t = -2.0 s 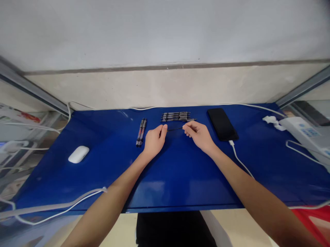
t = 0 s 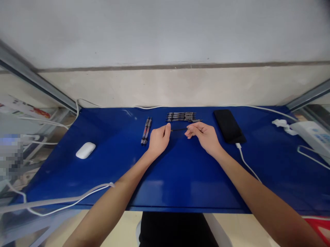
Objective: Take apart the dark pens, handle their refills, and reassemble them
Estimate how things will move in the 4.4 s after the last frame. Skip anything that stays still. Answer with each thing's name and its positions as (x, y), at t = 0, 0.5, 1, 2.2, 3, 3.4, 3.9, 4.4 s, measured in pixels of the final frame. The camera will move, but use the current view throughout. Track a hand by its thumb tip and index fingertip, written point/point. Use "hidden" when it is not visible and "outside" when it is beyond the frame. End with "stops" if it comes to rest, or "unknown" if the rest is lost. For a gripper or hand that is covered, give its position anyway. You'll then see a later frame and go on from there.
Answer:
dark retractable pen: (196, 121) (196, 121) (196, 121) (196, 121) (196, 121) (193, 122) (198, 126) (194, 129)
thin pen refill: (179, 130) (179, 129) (180, 131) (181, 129) (184, 138) stops
left hand: (170, 124)/(165, 137) (170, 123)/(165, 137) (171, 124)/(165, 137) (172, 125)/(167, 138) (185, 139)/(174, 146) stops
right hand: (189, 126)/(187, 128) (188, 127)/(187, 127) (189, 126)/(193, 138) (189, 127)/(188, 130) (190, 129)/(187, 138) (192, 128)/(189, 126) (196, 126)/(194, 126) (188, 128)/(186, 126)

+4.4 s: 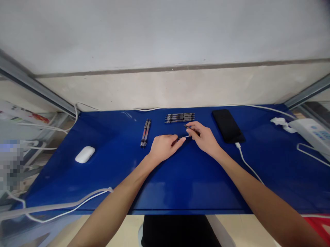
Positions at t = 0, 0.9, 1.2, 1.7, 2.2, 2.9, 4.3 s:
dark retractable pen: (193, 130) (192, 126) (193, 126) (190, 128) (185, 134) (183, 135) (182, 136)
thin pen refill: (183, 139) (178, 133) (178, 133) (178, 135) hidden hidden hidden
left hand: (185, 139)/(172, 147) (179, 133)/(170, 144) (180, 134)/(171, 145) (180, 135)/(172, 144) (183, 141)/(179, 135) (180, 135)/(179, 137) (180, 136)/(178, 141)
right hand: (187, 129)/(185, 127) (192, 125)/(188, 127) (190, 126)/(188, 127) (187, 128)/(186, 128) (179, 138)/(180, 134) (183, 132)/(185, 135) (183, 133)/(186, 140)

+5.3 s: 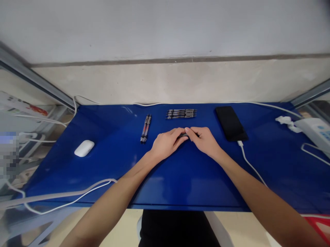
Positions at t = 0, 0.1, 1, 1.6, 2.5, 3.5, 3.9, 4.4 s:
left hand: (186, 137)/(184, 134) (184, 134)/(181, 137) (183, 134)/(179, 138) (184, 134)/(181, 135) (186, 137)/(180, 140) (185, 136)/(180, 139) (186, 136)/(183, 137) (187, 138)/(183, 136)

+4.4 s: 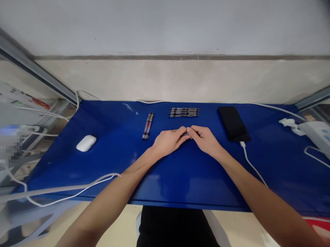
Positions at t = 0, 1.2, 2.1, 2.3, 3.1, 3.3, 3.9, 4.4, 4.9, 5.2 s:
dark retractable pen: (186, 133) (187, 134) (179, 126) (180, 131) (183, 125) (182, 125) (192, 128) (195, 132) (205, 133) (204, 134)
left hand: (190, 137)/(185, 135) (188, 137)/(185, 135) (185, 127)/(183, 133) (184, 125)/(180, 128) (182, 123)/(177, 125) (182, 123)/(178, 126) (191, 136)/(191, 136) (194, 139)/(193, 142) (194, 138)/(194, 141) (189, 128)/(193, 139)
right hand: (187, 128)/(195, 138) (188, 128)/(197, 139) (194, 121)/(186, 134) (191, 122)/(187, 131) (199, 119)/(195, 122) (197, 119)/(195, 122) (205, 114)/(196, 119) (208, 112)/(202, 123) (220, 112)/(218, 128) (215, 113)/(217, 128)

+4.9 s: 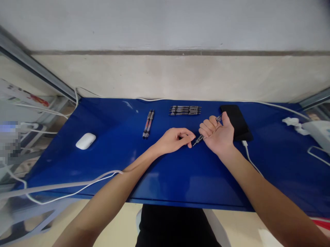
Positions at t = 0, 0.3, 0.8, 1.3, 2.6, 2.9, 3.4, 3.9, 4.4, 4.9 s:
left hand: (195, 137)/(195, 139) (190, 127)/(195, 138) (189, 126)/(196, 145) (190, 126)/(195, 145) (190, 125)/(195, 143) (189, 125)/(194, 143) (189, 125)/(194, 143) (190, 125)/(195, 143) stops

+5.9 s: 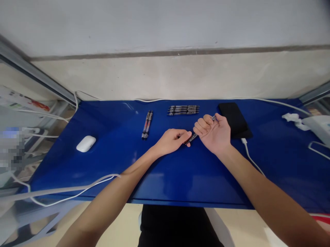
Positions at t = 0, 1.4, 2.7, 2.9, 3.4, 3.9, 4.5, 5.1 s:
dark retractable pen: (201, 131) (201, 131) (197, 133) (196, 133) (193, 135) (189, 135) (145, 101) (153, 114)
left hand: (192, 133)/(190, 145) (194, 141)/(192, 145) (194, 140)/(192, 144) (192, 139)/(193, 143) (193, 138)/(191, 144) (191, 136)/(188, 141) (148, 105)/(148, 113) (153, 117)/(150, 120)
right hand: (214, 110)/(216, 125) (212, 112)/(215, 127) (209, 107)/(200, 125) (202, 110)/(197, 128) (192, 118)/(190, 130) (195, 117)/(189, 124) (196, 117)/(190, 120) (191, 121)/(186, 124)

